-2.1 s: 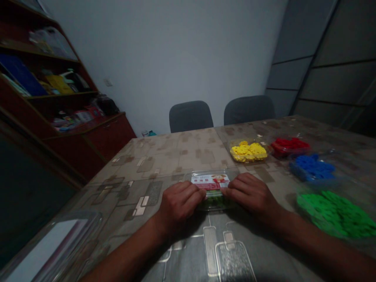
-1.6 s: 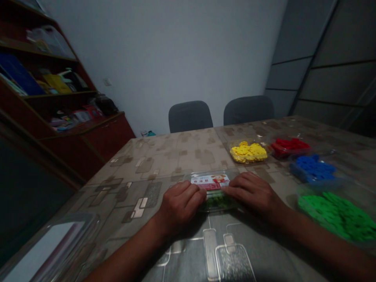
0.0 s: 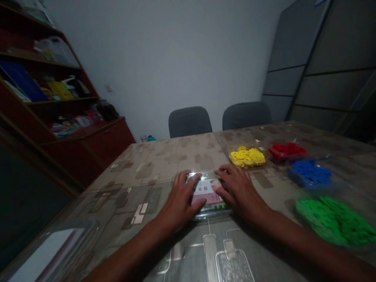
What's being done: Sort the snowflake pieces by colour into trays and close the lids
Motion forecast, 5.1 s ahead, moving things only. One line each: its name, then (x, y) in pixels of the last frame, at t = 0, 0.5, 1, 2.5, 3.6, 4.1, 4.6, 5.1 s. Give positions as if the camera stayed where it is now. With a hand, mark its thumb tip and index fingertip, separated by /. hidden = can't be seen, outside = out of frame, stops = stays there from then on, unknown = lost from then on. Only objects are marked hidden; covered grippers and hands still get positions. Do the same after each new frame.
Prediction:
clear labelled box of light green pieces: (207, 196) (210, 206) (209, 208) stops
left hand: (201, 199)/(202, 178) (201, 218)/(203, 207) (194, 205)/(198, 205) (195, 205)/(194, 206) (193, 203)/(191, 205) (190, 197)/(188, 197) (186, 202)/(183, 202) (181, 197)/(181, 209)
right hand: (219, 187)/(214, 180) (220, 192)/(220, 194) (225, 194)/(224, 199) (221, 192)/(220, 197) (224, 195)/(220, 195) (220, 183)/(223, 192) (219, 184)/(224, 194) (220, 186)/(225, 196)

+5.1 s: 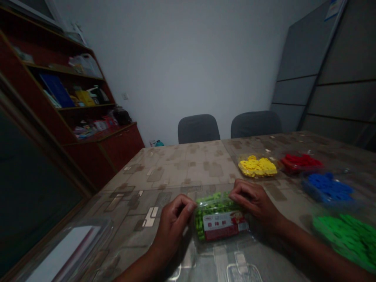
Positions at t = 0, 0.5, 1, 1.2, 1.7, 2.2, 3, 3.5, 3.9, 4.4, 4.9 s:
left hand: (192, 203)/(192, 215) (200, 213)/(199, 214) (200, 214)/(197, 215) (203, 216)/(203, 212) (201, 213)/(202, 212) (201, 212)/(202, 213) (200, 213)/(200, 214) (202, 211)/(199, 213) (200, 212)/(199, 213) (199, 210)/(199, 212) (200, 213)/(202, 217)
right hand: (231, 194)/(236, 204) (232, 196)/(236, 207) (231, 197)/(230, 206) (233, 200)/(231, 208) (232, 196)/(233, 208) (236, 199)/(232, 208) (243, 198)/(234, 205) (245, 196)/(245, 207) (257, 202)/(246, 202) (252, 201)/(248, 204) (250, 195)/(250, 206)

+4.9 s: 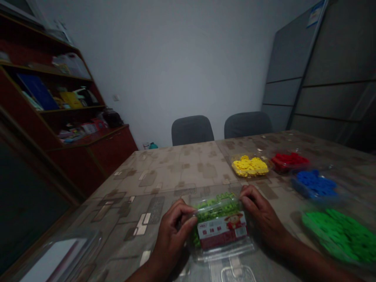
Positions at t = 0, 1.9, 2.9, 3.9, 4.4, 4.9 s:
clear labelled box of light green pieces: (220, 225) (225, 258) (223, 256) (224, 258) (223, 261) (224, 264)
left hand: (193, 216)/(195, 221) (204, 248)/(204, 254) (200, 236)/(196, 230) (199, 251)/(190, 230) (200, 252)/(193, 232) (199, 258)/(191, 231)
right hand: (243, 195)/(243, 206) (223, 244)/(228, 240) (212, 231)/(217, 232) (204, 239)/(213, 236) (205, 244)/(212, 239) (205, 246)/(209, 243)

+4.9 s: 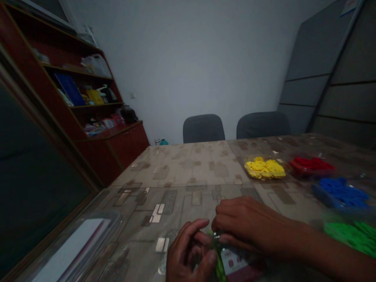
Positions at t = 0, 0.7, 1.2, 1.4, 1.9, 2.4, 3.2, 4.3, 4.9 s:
clear labelled box of light green pieces: (238, 259) (239, 261) (245, 254) (248, 257) (254, 259) (254, 262) (256, 265) (242, 257) (241, 254)
left hand: (213, 250)/(205, 225) (213, 243)/(200, 228) (212, 225)/(206, 222) (214, 225)/(210, 223) (208, 235)/(209, 223) (227, 265)/(235, 248) (221, 265)/(241, 256) outside (236, 278)/(256, 280)
right hand: (219, 240)/(223, 238) (218, 236)/(221, 239) (211, 221)/(220, 226) (239, 242)/(226, 209) outside/(248, 236) (289, 258)/(267, 218) (282, 235)/(262, 229) (276, 249)/(263, 232) (282, 248)/(260, 226)

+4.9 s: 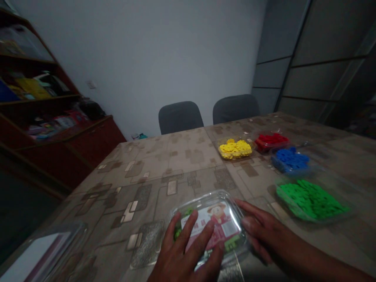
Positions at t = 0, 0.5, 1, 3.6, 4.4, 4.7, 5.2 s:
clear labelled box of light green pieces: (210, 230) (206, 232) (207, 233) (206, 239) (212, 233) (215, 232) (222, 235)
left hand: (205, 252)/(221, 248) (177, 230)/(174, 207) (181, 225)/(181, 209) unknown
right hand: (241, 217)/(229, 201) (236, 217)/(228, 206) (235, 207)/(223, 199) (205, 226)/(210, 233) (210, 211)/(206, 204) (234, 195)/(226, 195) (242, 200)/(230, 198)

